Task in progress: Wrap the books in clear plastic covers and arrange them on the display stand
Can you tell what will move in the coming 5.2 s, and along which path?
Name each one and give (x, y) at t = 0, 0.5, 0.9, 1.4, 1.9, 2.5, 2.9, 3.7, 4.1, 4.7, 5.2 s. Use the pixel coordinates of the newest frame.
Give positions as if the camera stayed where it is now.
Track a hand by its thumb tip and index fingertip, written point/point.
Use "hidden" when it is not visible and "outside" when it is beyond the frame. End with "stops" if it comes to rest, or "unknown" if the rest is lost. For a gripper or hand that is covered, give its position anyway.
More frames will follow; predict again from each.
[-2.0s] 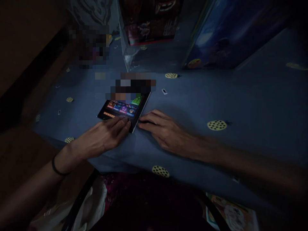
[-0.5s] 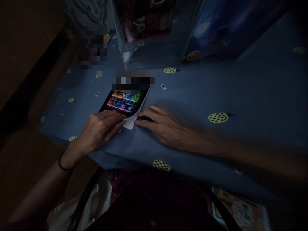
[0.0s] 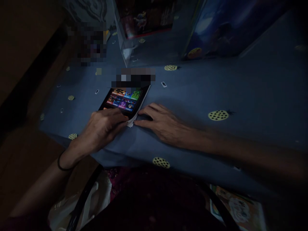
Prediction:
black and orange lion book: (125, 99) (123, 99) (123, 99) (124, 100) (122, 102) (119, 101) (126, 98) (124, 100) (121, 101) (136, 116) (135, 120)
right hand: (144, 124)/(132, 125) (144, 123)/(132, 124) (144, 124)/(132, 124) (146, 122)/(130, 122) (145, 123)/(130, 123) (139, 129)/(128, 127) (141, 132)/(128, 127) (148, 111)/(132, 110) (148, 111)/(130, 110) (196, 48)/(189, 39) (120, 108)/(111, 105)

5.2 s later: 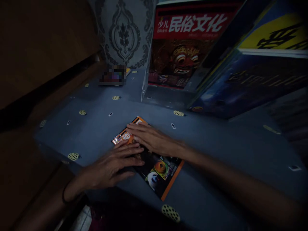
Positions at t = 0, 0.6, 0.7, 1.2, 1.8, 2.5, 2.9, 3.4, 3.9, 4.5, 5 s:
black and orange lion book: (147, 156) (147, 153) (146, 153) (148, 152) (147, 147) (152, 116) (155, 119) (158, 133) (157, 135) (153, 135) (159, 119)
left hand: (135, 174)/(145, 164) (135, 170)/(144, 163) (134, 170)/(145, 163) (135, 173)/(153, 167) (132, 155)/(145, 150) (138, 105)/(139, 103) (148, 128)/(147, 111) (141, 116)/(144, 111) (138, 119)/(143, 110) (137, 116)/(139, 107) (138, 120)/(143, 110)
right hand: (135, 139)/(125, 133) (148, 136)/(139, 126) (158, 143)/(149, 131) (172, 155)/(162, 143) (177, 160)/(165, 146) (166, 125)/(161, 121) (167, 125)/(161, 124) (186, 124)/(173, 122) (182, 124)/(173, 118) (179, 123)/(167, 123) (184, 132)/(178, 137)

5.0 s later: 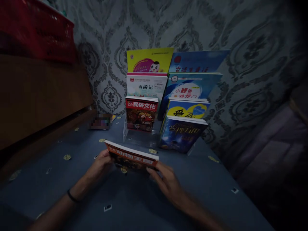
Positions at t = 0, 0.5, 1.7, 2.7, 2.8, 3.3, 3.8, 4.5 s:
black and orange lion book: (132, 158) (129, 175) (129, 160) (135, 143) (133, 144) (129, 149) (134, 152) (138, 152)
left hand: (118, 161)/(122, 152) (122, 167)/(124, 168) (118, 165)/(120, 160) (126, 145)/(126, 144) (127, 148)/(125, 146) (124, 153)/(121, 150) (123, 155)/(125, 149) (123, 153)/(125, 148)
right hand: (147, 168)/(146, 172) (148, 180)/(139, 174) (147, 173)/(145, 179) (148, 151)/(145, 150) (147, 153)/(144, 151) (149, 153)/(143, 148) (150, 156)/(146, 146) (152, 159)/(146, 153)

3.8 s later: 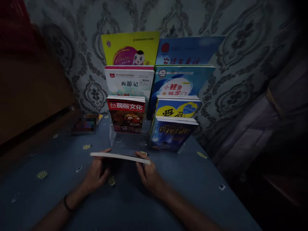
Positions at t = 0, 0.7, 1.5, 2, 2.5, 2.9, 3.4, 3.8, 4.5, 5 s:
black and orange lion book: (120, 160) (125, 160) (125, 134) (124, 109) (125, 110) (128, 111) (127, 108) (126, 110) (127, 115) (126, 115)
left hand: (109, 164)/(111, 156) (108, 163)/(111, 155) (110, 139)/(109, 129) (111, 115)/(107, 103) (111, 119)/(110, 109) (112, 118)/(112, 112) (112, 117)/(112, 113) (113, 118)/(112, 115) (111, 110)/(111, 107) (111, 114)/(111, 114)
right hand: (138, 163)/(133, 153) (140, 168)/(133, 162) (140, 140)/(138, 142) (140, 116)/(140, 120) (138, 117)/(137, 118) (139, 109)/(139, 99) (140, 103)/(141, 86) (140, 105)/(139, 89) (142, 111)/(142, 100) (142, 113)/(141, 108)

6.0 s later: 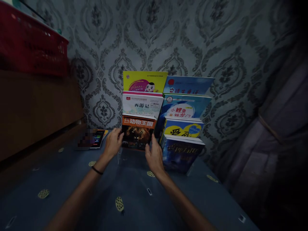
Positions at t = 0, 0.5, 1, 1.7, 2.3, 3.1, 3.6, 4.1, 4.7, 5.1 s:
left hand: (122, 133)/(124, 131) (123, 131)/(125, 127) (123, 130)/(125, 124) (123, 130)/(125, 112) (123, 128)/(125, 113) (119, 126)/(121, 113) (121, 128)/(123, 118) (122, 129)/(125, 120) stops
right hand: (147, 144)/(151, 131) (147, 140)/(151, 129) (149, 137)/(151, 124) (149, 138)/(153, 124) (148, 138)/(153, 124) (145, 132)/(150, 117) (145, 133)/(152, 117) unknown

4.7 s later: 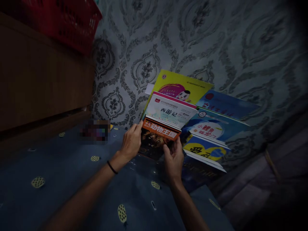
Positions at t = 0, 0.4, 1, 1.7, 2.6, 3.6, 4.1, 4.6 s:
left hand: (139, 130)/(143, 122) (139, 129)/(144, 121) (133, 137)/(134, 139) (133, 140)/(133, 144) (135, 138)/(139, 135) (152, 183)/(163, 184) unknown
right hand: (164, 143)/(176, 134) (166, 146)/(173, 135) (162, 154)/(169, 142) (162, 155)/(166, 144) (159, 152)/(161, 144) (153, 185)/(147, 173) unknown

